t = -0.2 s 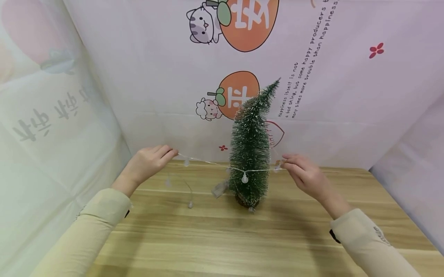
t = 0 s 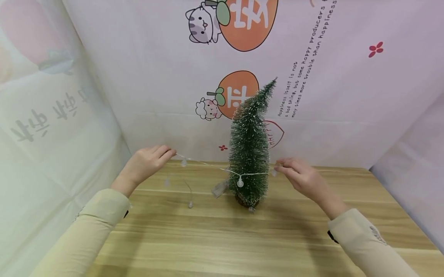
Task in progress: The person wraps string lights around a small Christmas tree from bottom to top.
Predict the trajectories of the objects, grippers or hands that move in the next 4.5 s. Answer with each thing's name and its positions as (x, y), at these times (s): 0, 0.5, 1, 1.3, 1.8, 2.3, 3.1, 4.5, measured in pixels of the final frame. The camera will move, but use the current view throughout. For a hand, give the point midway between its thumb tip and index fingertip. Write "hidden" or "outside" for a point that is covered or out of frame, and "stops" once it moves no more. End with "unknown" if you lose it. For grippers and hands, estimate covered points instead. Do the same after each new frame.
white string lights: (231, 172) (231, 170) (229, 169) (226, 170) (225, 175) (223, 172) (224, 173) (209, 174)
left hand: (175, 151) (171, 151) (168, 151) (165, 150) (163, 151) (160, 148) (162, 151) (149, 143)
right hand: (282, 169) (281, 174) (276, 178) (274, 181) (271, 187) (272, 184) (273, 187) (262, 188)

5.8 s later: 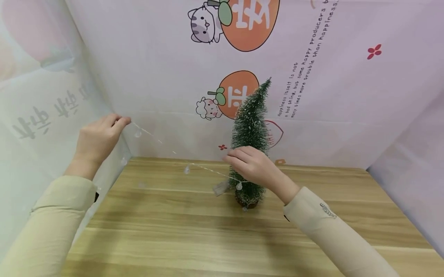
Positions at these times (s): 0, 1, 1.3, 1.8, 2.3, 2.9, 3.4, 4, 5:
white string lights: (189, 165) (187, 157) (187, 156) (187, 158) (192, 158) (197, 132) (207, 114) (209, 102) (206, 100)
left hand: (131, 121) (134, 113) (137, 111) (141, 108) (141, 107) (141, 109) (150, 106) (146, 101) (153, 102)
right hand: (230, 161) (189, 150) (184, 150) (182, 149) (187, 143) (203, 129) (215, 116) (218, 106) (214, 99)

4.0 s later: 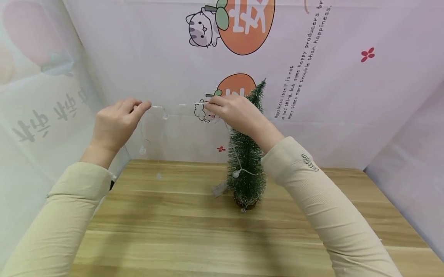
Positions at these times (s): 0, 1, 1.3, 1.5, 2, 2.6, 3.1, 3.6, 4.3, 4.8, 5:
white string lights: (206, 104) (203, 102) (203, 101) (203, 101) (201, 96) (209, 88) (210, 85) (210, 80) (213, 73) (215, 76) (216, 88)
left hand: (145, 103) (151, 104) (148, 103) (143, 104) (135, 100) (135, 96) (134, 94) (132, 90) (137, 89) (144, 91) (146, 93)
right hand: (216, 107) (211, 100) (211, 101) (212, 100) (210, 98) (221, 87) (222, 85) (222, 81) (223, 81) (228, 75) (225, 79)

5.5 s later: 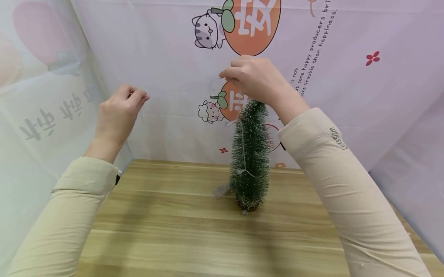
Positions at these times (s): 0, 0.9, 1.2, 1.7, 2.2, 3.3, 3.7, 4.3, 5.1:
white string lights: (225, 82) (242, 95) (246, 94) (246, 106) (240, 125) (238, 127) (240, 125) (244, 120) (246, 121)
left hand: (149, 97) (150, 92) (153, 93) (147, 91) (141, 88) (148, 88) (155, 87) (166, 83) (171, 80)
right hand: (229, 79) (243, 70) (250, 68) (242, 71) (226, 77) (231, 69) (242, 65) (255, 55) (269, 56)

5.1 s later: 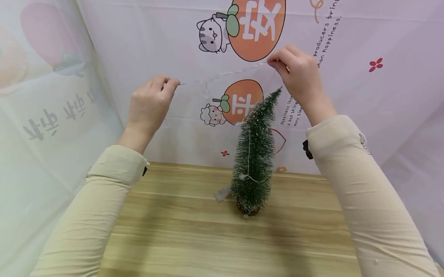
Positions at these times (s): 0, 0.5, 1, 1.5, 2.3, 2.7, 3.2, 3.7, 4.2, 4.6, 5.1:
white string lights: (249, 125) (249, 125) (248, 128) (249, 127) (248, 129) (246, 131) (249, 132) (247, 131) (246, 137) (246, 133) (249, 138)
left hand: (176, 83) (184, 87) (189, 86) (196, 90) (197, 100) (194, 108) (198, 123) (196, 129) (196, 126) (197, 131) (199, 141)
right hand: (273, 61) (278, 64) (289, 68) (297, 73) (300, 85) (292, 96) (286, 116) (282, 119) (281, 108) (281, 121) (280, 134)

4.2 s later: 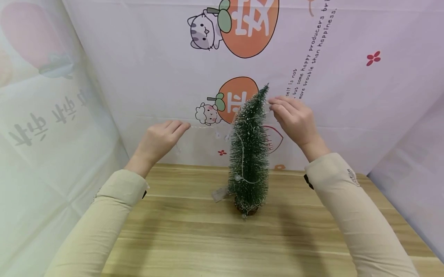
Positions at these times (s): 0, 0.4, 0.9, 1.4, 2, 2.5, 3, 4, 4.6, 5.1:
white string lights: (240, 136) (241, 132) (244, 137) (245, 146) (240, 139) (237, 139) (237, 136) (238, 140) (239, 143) (240, 155)
left hand: (189, 126) (190, 131) (193, 141) (192, 151) (194, 140) (196, 134) (193, 135) (193, 146) (191, 143) (189, 156)
right hand: (276, 106) (276, 119) (276, 132) (277, 143) (281, 120) (274, 105) (275, 105) (275, 137) (283, 140) (275, 155)

